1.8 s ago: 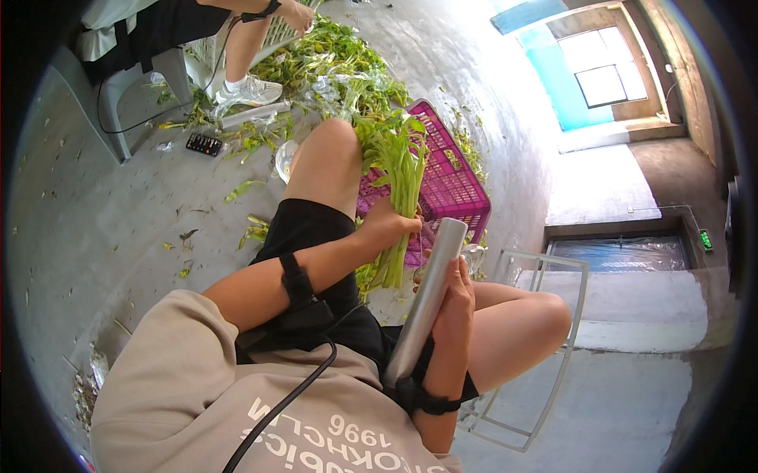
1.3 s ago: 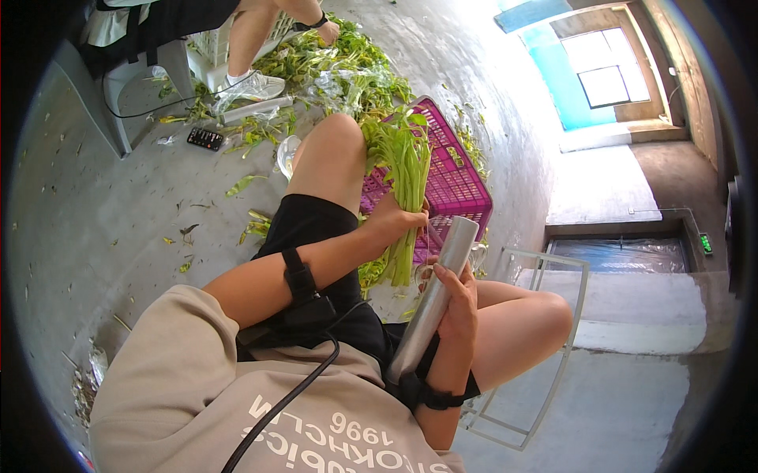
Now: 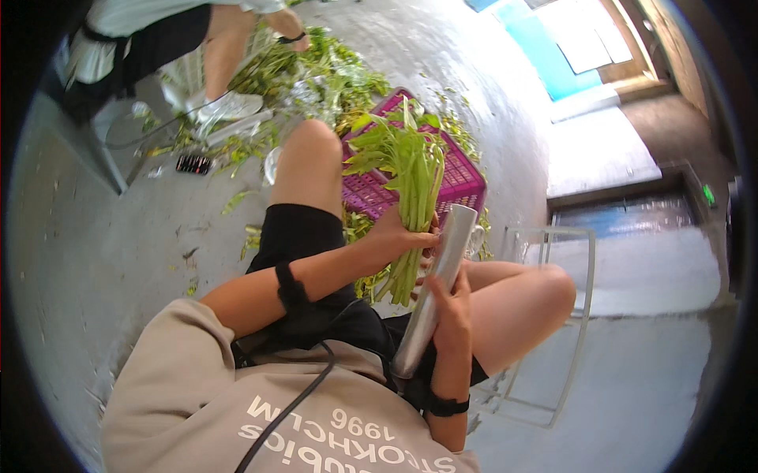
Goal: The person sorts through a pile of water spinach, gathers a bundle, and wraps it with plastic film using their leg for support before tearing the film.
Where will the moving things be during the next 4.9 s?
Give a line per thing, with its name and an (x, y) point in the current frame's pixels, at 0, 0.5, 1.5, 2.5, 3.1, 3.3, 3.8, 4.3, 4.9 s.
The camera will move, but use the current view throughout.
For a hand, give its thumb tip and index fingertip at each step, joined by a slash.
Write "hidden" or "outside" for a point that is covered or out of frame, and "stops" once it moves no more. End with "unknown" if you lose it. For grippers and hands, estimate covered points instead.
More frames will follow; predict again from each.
bundle of water spinach: (415, 195) (460, 214) (433, 226) (468, 225) (446, 185) (463, 181) (454, 195) (413, 280) (429, 291)
roll of plastic film: (437, 291) (500, 325) (487, 345) (480, 343) (487, 342) (490, 348) (485, 339) (489, 333) (492, 331)
left hand: (439, 241)/(437, 225) (485, 244)/(481, 224) (459, 260)/(453, 245) (477, 295)/(474, 275) (468, 245)/(464, 237) (471, 234)/(468, 226) (462, 241)/(457, 233) (434, 319)/(430, 309) (435, 343)/(437, 326)
right hand: (439, 270)/(446, 253) (505, 324)/(502, 301) (493, 347)/(489, 316) (472, 350)/(483, 316) (486, 350)/(491, 317) (497, 356)/(489, 320) (511, 331)/(494, 301) (527, 321)/(504, 289) (529, 323)/(516, 293)

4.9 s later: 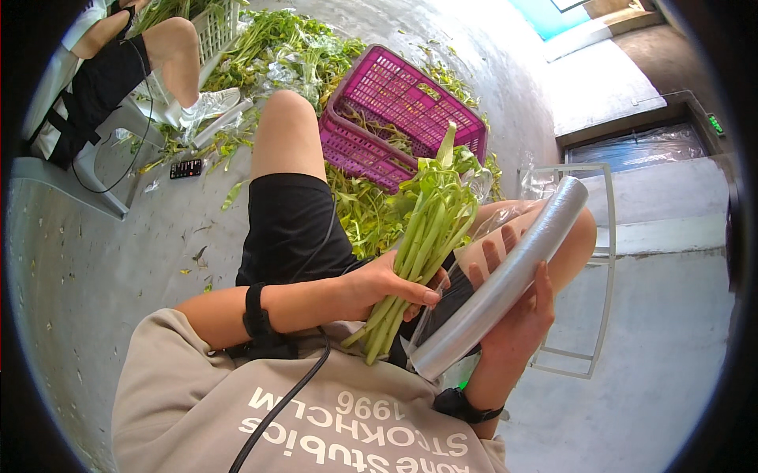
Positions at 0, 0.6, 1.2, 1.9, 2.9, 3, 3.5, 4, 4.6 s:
bundle of water spinach: (426, 242) (435, 253) (422, 247) (425, 248) (420, 254) (429, 261) (431, 253) stops
roll of plastic film: (507, 280) (514, 281) (519, 282) (524, 283) (525, 289) stops
left hand: (440, 300)/(444, 281) (435, 319)/(439, 303) (435, 305)/(436, 292) (437, 304)/(433, 294) (432, 309)/(437, 298) (432, 328)/(441, 309) (435, 316)/(437, 302) (435, 317)/(428, 299) (433, 312)/(436, 298)
right hand: (547, 267)/(529, 234) (554, 265)/(537, 236) (560, 268)/(547, 241) (565, 272)/(554, 245) (569, 279)/(556, 251) (567, 278)/(552, 249) (568, 272)/(555, 244) (568, 276)/(560, 249) (571, 277)/(563, 249)

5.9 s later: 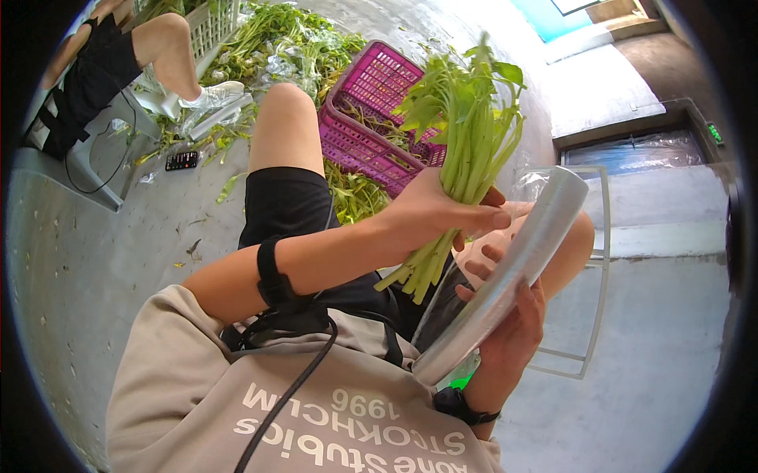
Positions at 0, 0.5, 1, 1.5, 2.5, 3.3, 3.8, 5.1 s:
bundle of water spinach: (464, 166) (452, 141) (496, 141) (507, 153) (411, 169) (418, 210) (409, 209) (405, 211)
roll of plastic film: (509, 278) (512, 294) (530, 299) (537, 298) (473, 259) (476, 255) (476, 259) (480, 255)
left hand: (504, 214)/(494, 207) (486, 176)/(484, 175) (519, 185)/(514, 179) (525, 182)/(518, 178) (430, 187)/(424, 189) (439, 240)/(427, 239) (430, 236)/(420, 230) (425, 228)/(417, 229)
right hand: (526, 282)/(514, 241) (548, 288)/(518, 259) (528, 292)/(573, 270) (524, 288)/(575, 277) (471, 243)/(495, 235) (475, 239)/(496, 230) (477, 237)/(496, 231) (481, 236)/(501, 231)

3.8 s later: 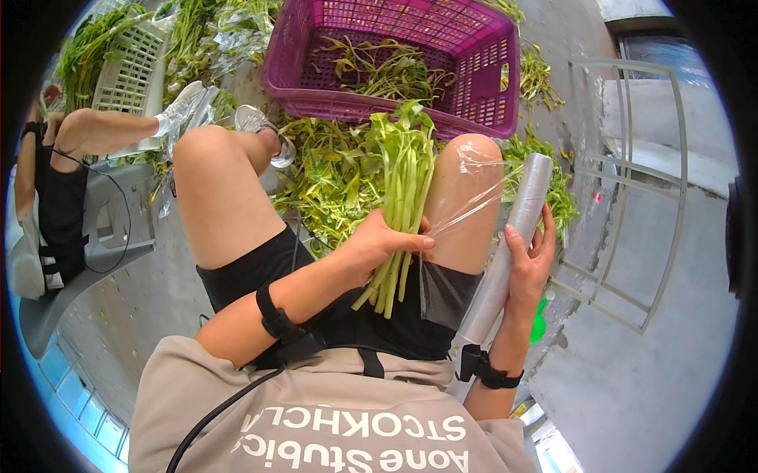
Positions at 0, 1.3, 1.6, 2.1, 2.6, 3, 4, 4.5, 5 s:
bundle of water spinach: (403, 203) (395, 212) (386, 203) (375, 189) (408, 132) (421, 129) (442, 124) (446, 94) (428, 108)
roll of plastic film: (508, 254) (515, 244) (515, 244) (511, 244) (499, 240) (494, 243) (499, 251) (500, 254) (492, 251)
left hand: (433, 244)/(425, 226) (423, 237)/(419, 229) (418, 232)/(409, 220) (412, 218)/(400, 208) (442, 203)/(421, 188) (447, 174)/(439, 168) (466, 173)/(451, 158) (445, 136)/(439, 126) (444, 147)/(439, 138)
right hand: (509, 227)/(541, 203) (516, 222)/(550, 201) (517, 221)/(549, 201) (515, 218)/(546, 201) (497, 218)/(535, 191) (487, 224)/(523, 190) (493, 234)/(531, 203) (497, 236)/(534, 207) (483, 243)/(471, 197)

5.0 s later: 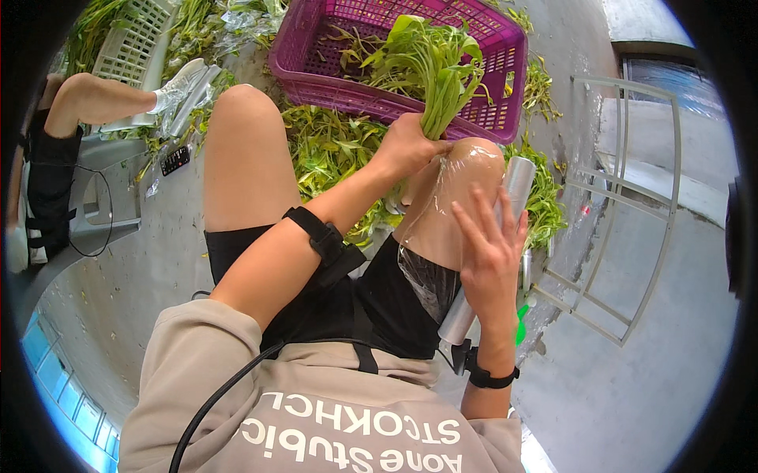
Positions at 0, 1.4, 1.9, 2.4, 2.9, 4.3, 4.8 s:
bundle of water spinach: (436, 106) (452, 219) (459, 224) (456, 228) (453, 235) (411, 224) (411, 217)
left hand: (449, 146)/(443, 137) (422, 290)/(426, 272) (431, 294)/(438, 279) (427, 296)/(438, 280) (413, 307)/(424, 292) (407, 296)/(407, 261) (405, 292)/(407, 253)
right hand: (481, 244)/(474, 197) (448, 240)/(460, 213) (452, 235)/(461, 201) (452, 234)/(474, 197) (447, 242)/(465, 206) (461, 231)/(458, 205) (463, 226)/(459, 199)

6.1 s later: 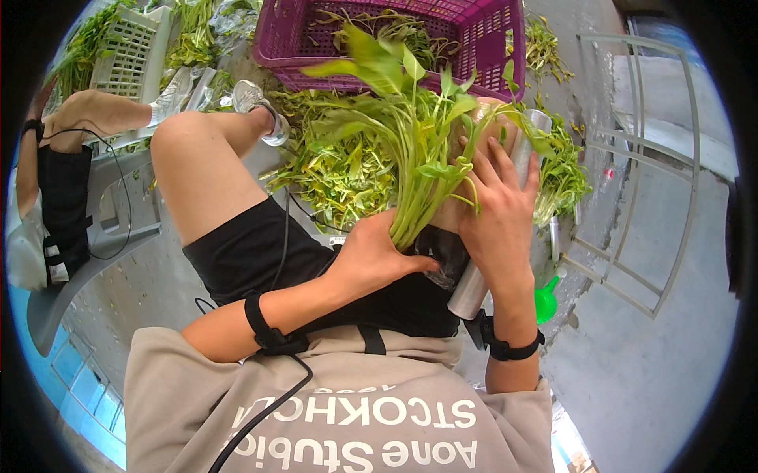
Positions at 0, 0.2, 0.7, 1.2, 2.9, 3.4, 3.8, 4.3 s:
bundle of water spinach: (417, 177) (418, 182) (412, 189) (394, 182) (406, 87) (398, 132) (381, 135) (368, 131)
roll of plastic film: (503, 215) (504, 216) (503, 217) (503, 215) (512, 234) (508, 224) (512, 228) (526, 226)
left hand: (431, 259)/(416, 227) (416, 258)/(411, 225) (407, 258)/(413, 224) (429, 209)/(419, 196) (438, 104)/(431, 107) (428, 168)/(418, 163) (410, 169)/(402, 165) (396, 162)/(389, 156)
right hand: (471, 189)/(462, 161) (473, 189)/(464, 166) (479, 193)/(461, 163) (474, 193)/(458, 160) (537, 210)/(531, 187) (529, 193)/(523, 178) (523, 191)/(522, 180) (540, 191)/(538, 172)

